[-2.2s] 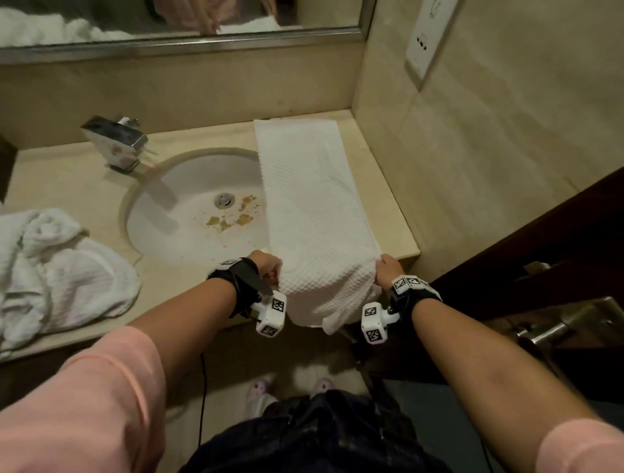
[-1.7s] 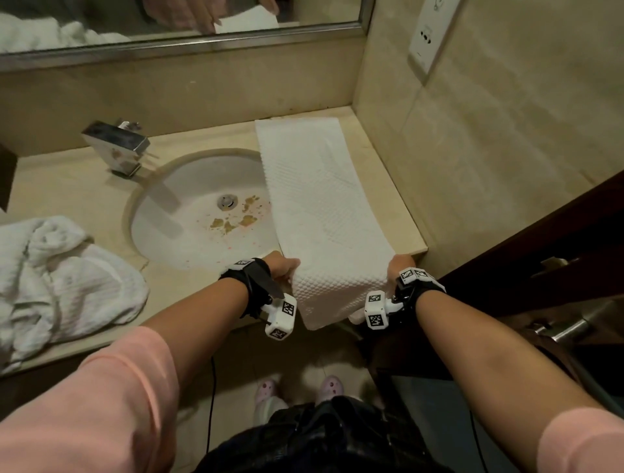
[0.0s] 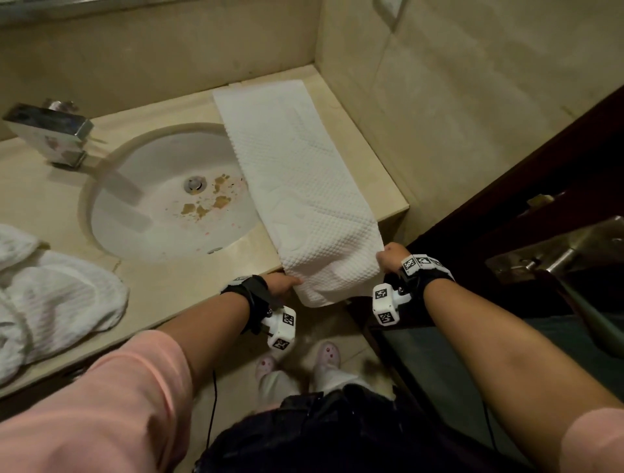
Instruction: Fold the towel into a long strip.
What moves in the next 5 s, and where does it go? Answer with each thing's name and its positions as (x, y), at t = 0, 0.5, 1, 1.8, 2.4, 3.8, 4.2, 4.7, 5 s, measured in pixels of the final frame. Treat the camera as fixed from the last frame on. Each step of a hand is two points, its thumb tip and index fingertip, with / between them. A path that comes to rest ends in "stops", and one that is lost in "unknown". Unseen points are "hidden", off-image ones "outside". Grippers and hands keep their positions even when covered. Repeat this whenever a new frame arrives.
left hand: (305, 281)/(302, 277) (287, 245)/(291, 264) (218, 116)/(225, 116) (220, 94)/(223, 92) (221, 91)/(221, 91) (215, 94)/(214, 93) (215, 90)/(211, 91) (206, 83)/(199, 89) (207, 85)/(198, 88)
right hand: (379, 257)/(382, 264) (365, 227)/(366, 226) (327, 125)/(326, 122) (301, 85)/(305, 88) (302, 75)/(303, 78) (297, 83)/(300, 83) (302, 71)/(302, 73) (299, 49)/(293, 56) (270, 71)/(279, 75)

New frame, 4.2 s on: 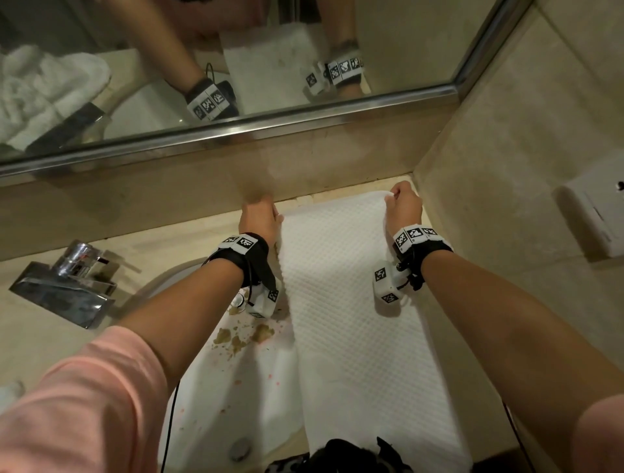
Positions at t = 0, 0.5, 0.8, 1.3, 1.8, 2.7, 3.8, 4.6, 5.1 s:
white textured towel strip: (361, 341) (360, 343) (360, 340) (362, 338) (361, 340) (361, 339) (359, 334) (359, 331) (356, 326)
left hand: (277, 213)/(272, 212) (268, 204)/(258, 208) (269, 205)/(257, 209) (269, 209)/(258, 211) (268, 211)/(259, 211) (267, 211)/(258, 211) (266, 212)/(258, 213) (262, 208)/(258, 212) (263, 206)/(261, 207)
right hand: (395, 196)/(393, 196) (397, 169)/(386, 176) (352, 192)/(363, 200) (359, 206)/(355, 189) (346, 210)/(349, 203) (365, 223)/(350, 195) (373, 194)/(375, 200) (370, 191)/(376, 195) (379, 180)/(383, 172)

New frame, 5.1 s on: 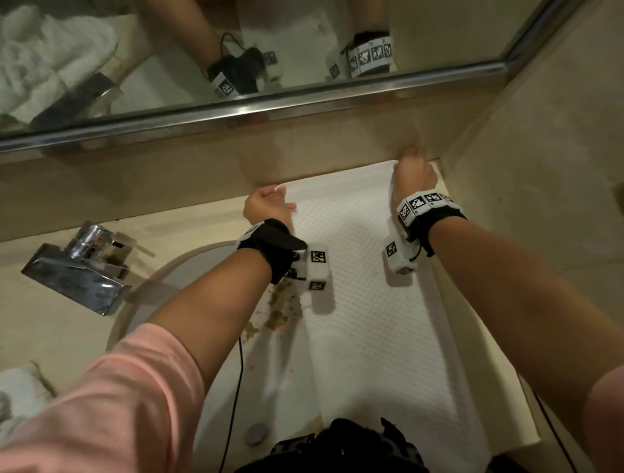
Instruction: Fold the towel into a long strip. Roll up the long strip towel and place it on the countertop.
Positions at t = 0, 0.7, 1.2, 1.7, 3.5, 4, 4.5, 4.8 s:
white textured towel strip: (375, 317) (373, 320) (375, 337) (381, 367) (387, 372) (391, 384) (384, 363) (388, 372)
left hand: (282, 190)/(280, 190) (280, 199)/(273, 195) (287, 262)/(265, 255) (317, 387)/(323, 401) (333, 459)/(326, 442) outside outside outside
right hand: (406, 165)/(410, 157) (417, 211)/(403, 206) (465, 343)/(445, 333) (476, 419)/(469, 402) (484, 441)/(492, 453) (486, 462)/(471, 459) outside outside

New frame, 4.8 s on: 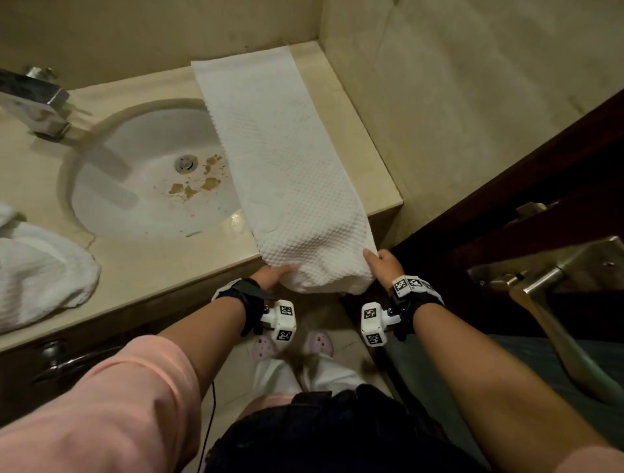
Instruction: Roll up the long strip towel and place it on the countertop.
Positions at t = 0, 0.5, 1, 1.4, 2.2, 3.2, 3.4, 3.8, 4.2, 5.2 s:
white textured towel strip: (288, 168) (292, 176) (300, 200) (310, 210) (304, 216) (298, 215) (297, 212) (295, 214) stops
left hand: (297, 267)/(289, 261) (297, 268)/(301, 272) (310, 310)/(314, 308) (292, 332)/(272, 315) (303, 352)/(295, 319) (268, 347)/(273, 344) (261, 359)/(277, 352) (263, 362)/(278, 339) (265, 360)/(282, 339) (257, 359)/(275, 338)
right hand: (364, 250)/(367, 264) (365, 268)/(366, 279) (373, 285)/(370, 296) (385, 295)/(397, 283) (392, 312)/(395, 314) (391, 312)/(389, 314) (390, 307)/(388, 310) (388, 310)/(387, 318) (389, 311)/(393, 331) (374, 318)/(381, 320)

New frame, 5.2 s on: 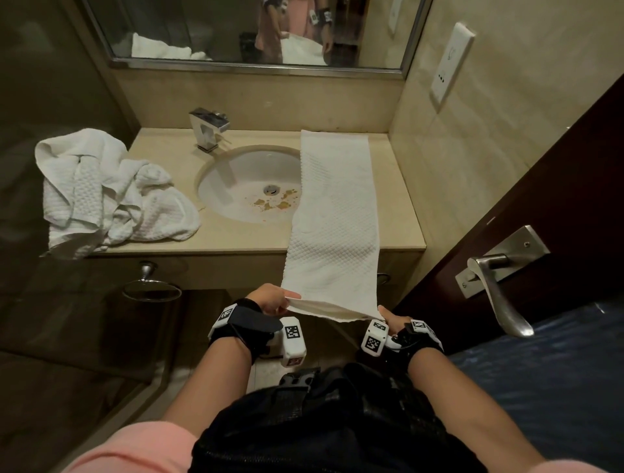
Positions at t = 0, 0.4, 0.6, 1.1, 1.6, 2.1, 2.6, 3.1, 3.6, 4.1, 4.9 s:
left hand: (280, 307)/(297, 301) (277, 313)/(291, 306) (271, 316)/(284, 311) (289, 317)/(291, 317) (283, 312)/(286, 313) (282, 300)/(279, 308) (280, 295)/(277, 306) (287, 307)/(286, 309) (285, 311)/(288, 304) (280, 303)/(290, 299) (288, 306)/(292, 296)
right hand: (377, 310)/(384, 322) (379, 315)/(381, 326) (377, 325)/(380, 334) (388, 331)/(375, 322) (385, 325)/(380, 325) (375, 326)/(376, 321) (375, 310)/(385, 324) (372, 318)/(375, 324) (374, 311)/(375, 312) (377, 315)/(376, 315) (376, 319)/(370, 309)

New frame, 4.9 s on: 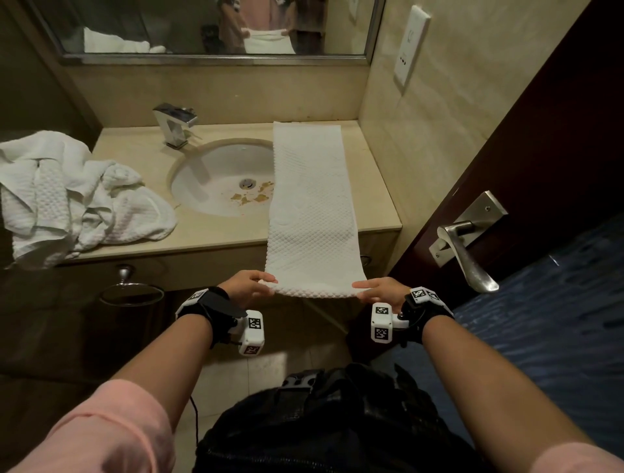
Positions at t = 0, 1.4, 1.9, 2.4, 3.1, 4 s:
left hand: (273, 293)/(276, 283) (268, 278)/(269, 279) (272, 281)/(267, 276) (273, 268)/(270, 277) (264, 258)/(260, 263) (300, 268)/(305, 264)
right hand: (359, 297)/(353, 289) (352, 285)/(358, 284) (346, 276)/(348, 280) (341, 276)/(349, 277) (340, 267)/(352, 279) (348, 268)/(364, 277)

